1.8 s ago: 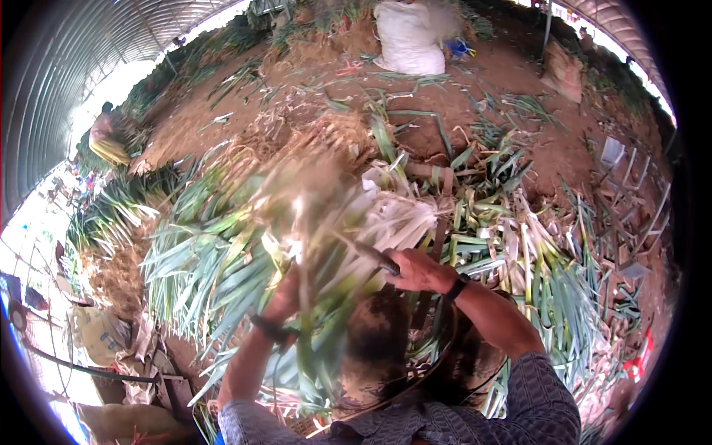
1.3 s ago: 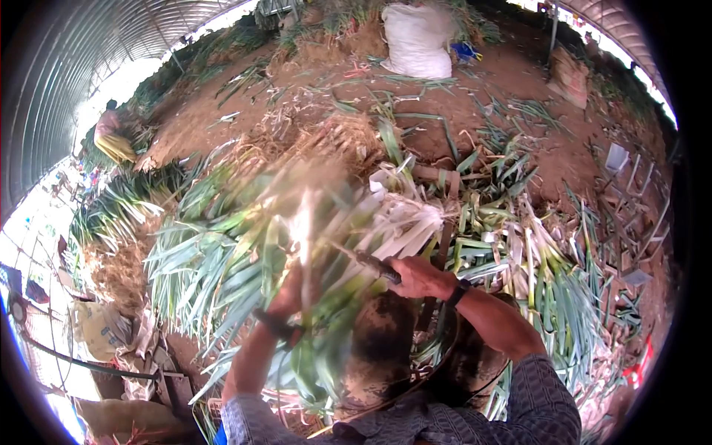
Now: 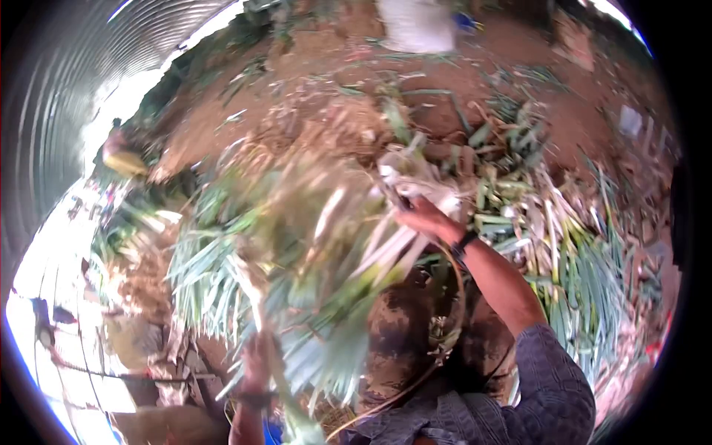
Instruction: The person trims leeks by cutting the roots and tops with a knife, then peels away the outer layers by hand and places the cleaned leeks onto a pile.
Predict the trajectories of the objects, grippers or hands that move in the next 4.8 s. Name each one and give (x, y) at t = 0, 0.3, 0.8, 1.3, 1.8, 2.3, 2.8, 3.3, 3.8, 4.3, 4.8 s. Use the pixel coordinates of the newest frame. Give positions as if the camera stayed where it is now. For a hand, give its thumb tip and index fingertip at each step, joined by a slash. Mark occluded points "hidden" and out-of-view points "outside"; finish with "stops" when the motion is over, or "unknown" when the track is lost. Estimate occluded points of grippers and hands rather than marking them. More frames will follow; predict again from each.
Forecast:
dark-handled metal tool with hose: (393, 195) (369, 247) (377, 246) (375, 253) (372, 262) (387, 241) (391, 258) (402, 240) (394, 258) (385, 258) (376, 258)
single leek with white stalk: (270, 350) (312, 291) (316, 289) (319, 294) (309, 295) (313, 311) (313, 312) (261, 292) (192, 69) (583, 228) (581, 228)
left hand: (262, 332)/(276, 341) (291, 252)/(301, 258) (292, 247)/(325, 257) (293, 258)/(319, 274) (288, 258)/(308, 269) (304, 277)/(329, 293) (300, 274)/(326, 288) (268, 270)/(277, 272) (141, 46)/(137, 31) (465, 208)/(472, 196) (297, 279)/(295, 281)
right hand: (392, 219)/(394, 215) (390, 264)/(389, 251) (396, 260)/(391, 248) (395, 269)/(386, 250) (397, 278)/(395, 263) (402, 261)/(398, 243) (412, 274)/(411, 261) (416, 263)/(418, 249) (422, 278)/(419, 266) (420, 266)/(412, 247) (398, 279)/(395, 265)

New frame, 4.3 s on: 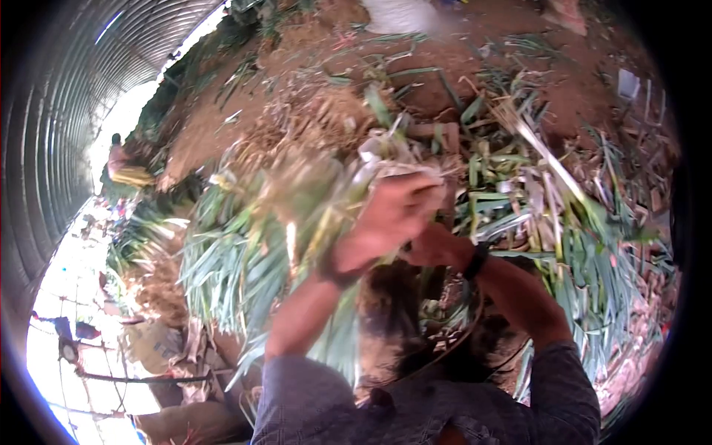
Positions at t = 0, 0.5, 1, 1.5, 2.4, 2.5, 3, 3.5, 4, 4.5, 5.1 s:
dark-handled metal tool with hose: (361, 246) (355, 246) (363, 246) (361, 244) (384, 222) (392, 204) (370, 224) (383, 235) (376, 234) (375, 223) (379, 213)
single leek with long green leaves: hidden (291, 251) (294, 260) (249, 226) (323, 193) (322, 194) (290, 186) (317, 215) (322, 216) (323, 213) (312, 202)
left hand: (409, 194)/(420, 179) (292, 271)/(291, 273) (299, 274)/(295, 267) (250, 217)/(249, 210) (322, 209)/(315, 199) (321, 208)/(315, 199) (279, 204)/(281, 191) (324, 217)/(324, 215) (326, 218)/(326, 216) (332, 216)/(330, 217) (320, 209)/(320, 209)
right hand: (399, 252)/(390, 233) (377, 266)/(376, 252) (386, 263)/(387, 252) (383, 263)/(379, 248) (398, 235)/(402, 222) (399, 229)/(405, 216) (386, 241)/(386, 226) (401, 257)/(397, 238) (394, 250)/(394, 240) (391, 239)/(394, 229) (390, 232)/(394, 220)

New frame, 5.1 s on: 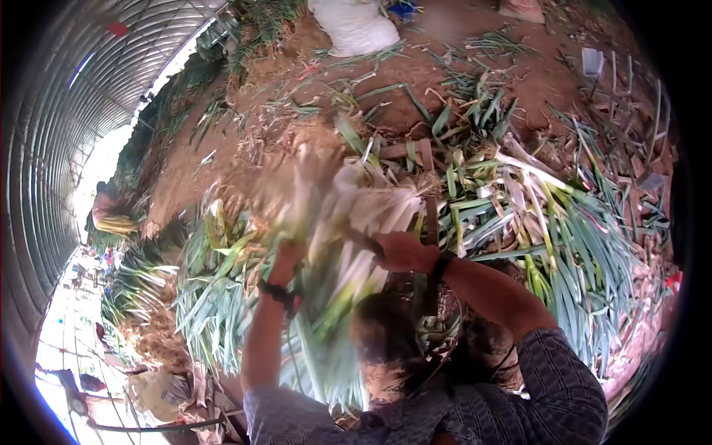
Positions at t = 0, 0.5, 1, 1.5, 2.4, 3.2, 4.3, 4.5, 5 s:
dark-handled metal tool with hose: (363, 241) (356, 251) (358, 232) (363, 227) (365, 227) (366, 239) (397, 189) (388, 210) (366, 263)
single leek with long green leaves: (296, 239) (285, 260) (294, 256) (302, 259) (321, 281) (307, 296) (309, 315) (262, 324) (162, 71)
left hand: (305, 245)/(305, 245) (275, 243)/(282, 238) (286, 228)/(293, 226) (303, 236)/(305, 239) (325, 268)/(329, 270) (301, 274)/(313, 283) (304, 307)/(311, 320) (263, 323)/(272, 331) (128, 69)/(128, 49)
right hand: (376, 259)/(378, 246) (371, 269)/(374, 252) (371, 250)/(371, 238) (373, 243)/(373, 233) (382, 242)/(382, 237) (386, 257)/(388, 247) (400, 207)/(404, 210) (433, 184)/(440, 197) (395, 282)/(392, 279)

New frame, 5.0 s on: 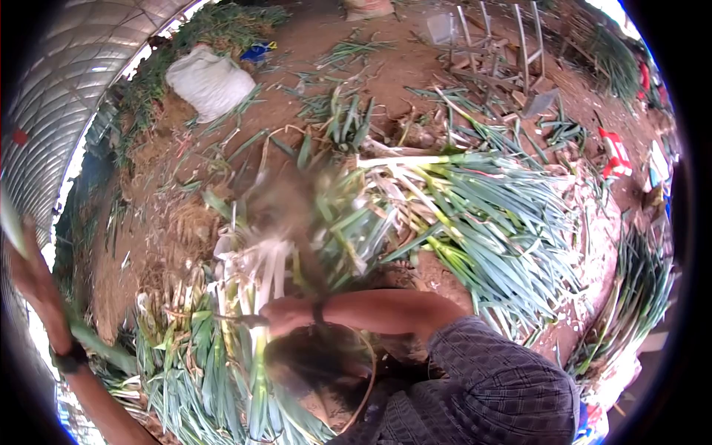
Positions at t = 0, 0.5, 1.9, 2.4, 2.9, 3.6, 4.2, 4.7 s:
dark-handled metal tool with hose: (247, 320) (265, 300) (293, 296) (288, 293) (278, 288) (258, 312) (266, 326) (286, 339)
single leek with long green leaves: (39, 278) (375, 140) (402, 184) stops
thick bunch of leeks: (265, 334) (265, 334) (265, 324) (244, 330) (233, 335) (206, 360) (77, 388) (27, 223)
left hand: (28, 240)/(23, 221) (207, 219)/(212, 221) (283, 311)/(248, 291) (240, 321)/(235, 308) (238, 328)/(231, 317) (207, 346)/(204, 337) unknown
right hand: (278, 326)/(278, 324) (288, 311)/(291, 303) (315, 310)/(321, 296) (306, 300)/(305, 294) (300, 294)/(291, 284) (279, 322)/(265, 306) (295, 332)/(284, 323) (315, 337)/(313, 328)

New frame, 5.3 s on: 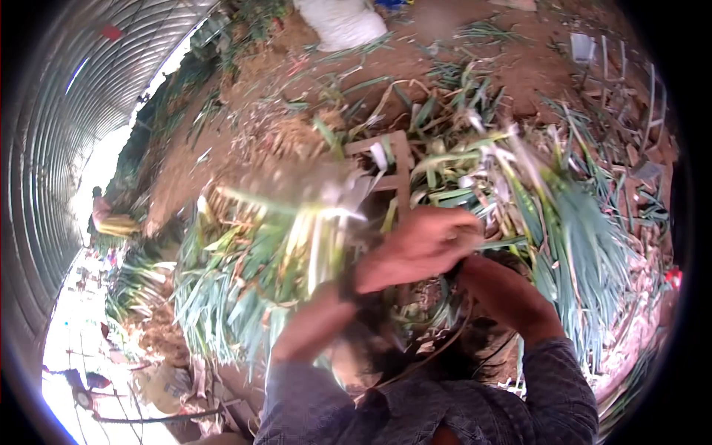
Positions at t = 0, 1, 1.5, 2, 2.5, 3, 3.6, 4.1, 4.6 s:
dark-handled metal tool with hose: hidden (360, 231) (359, 218) (353, 213) (356, 233) (345, 252) (331, 265) stops
thick bunch of leeks: (551, 200) (539, 184) stops
small bunch of leeks: (306, 256) (294, 258) (297, 259) (297, 253) (297, 259) (290, 265) (284, 269) (295, 264) (297, 262)
left hand: (469, 236)/(468, 229) (319, 277)/(311, 274) (324, 278)/(316, 276) (328, 279)/(318, 277) (336, 280)/(329, 277) (278, 273)/(280, 271) (288, 291)/(278, 292) (298, 277)/(292, 278) (285, 277)/(281, 274)
right hand: (390, 263)/(392, 252) (376, 242)/(378, 233) (372, 238)/(380, 228) (364, 232)/(373, 227) (372, 250)/(378, 242) (366, 263)/(360, 260) (346, 275)/(347, 265) (351, 274)/(353, 264) (356, 273)/(357, 267)

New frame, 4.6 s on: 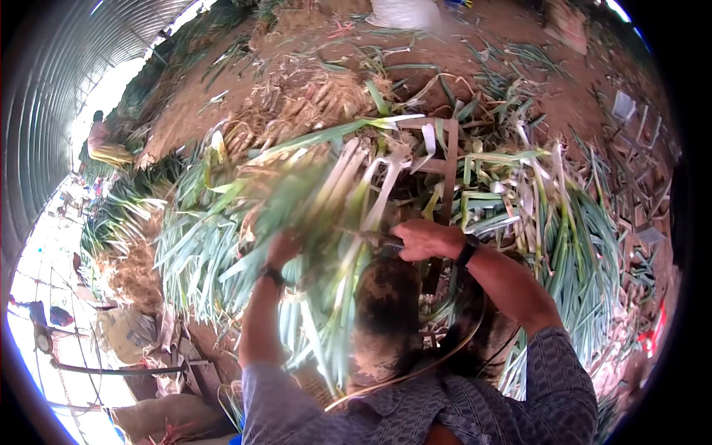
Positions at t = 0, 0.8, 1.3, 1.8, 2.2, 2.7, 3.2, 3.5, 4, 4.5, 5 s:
dark-handled metal tool with hose: (380, 239) (381, 237) (378, 238) (380, 238) (379, 238) (386, 230) (383, 237) (384, 241) (391, 242) (391, 240) (399, 239)
small bunch of leeks: (320, 226) (331, 218) (323, 212) (319, 215) (318, 220) (286, 205) (323, 212) (337, 212) (335, 213) (333, 214) (340, 211)
left hand: (303, 239)/(298, 235) (329, 227)/(322, 219) (316, 210)/(310, 209) (309, 219)/(304, 214) (318, 229)/(320, 222) (285, 209)/(278, 199) (324, 214)/(323, 215) (341, 213)/(341, 214) (336, 219)/(332, 217) (326, 215)/(331, 211) (341, 206)/(350, 207)
right hand: (405, 251)/(404, 244) (405, 249)/(411, 243) (406, 251)/(402, 236) (402, 248)/(404, 238) (405, 252)/(406, 243) (404, 248)/(408, 240) (408, 253)/(407, 239) (410, 256)/(410, 242) (414, 259)/(418, 242) (418, 260)/(417, 244) (426, 259)/(424, 242)

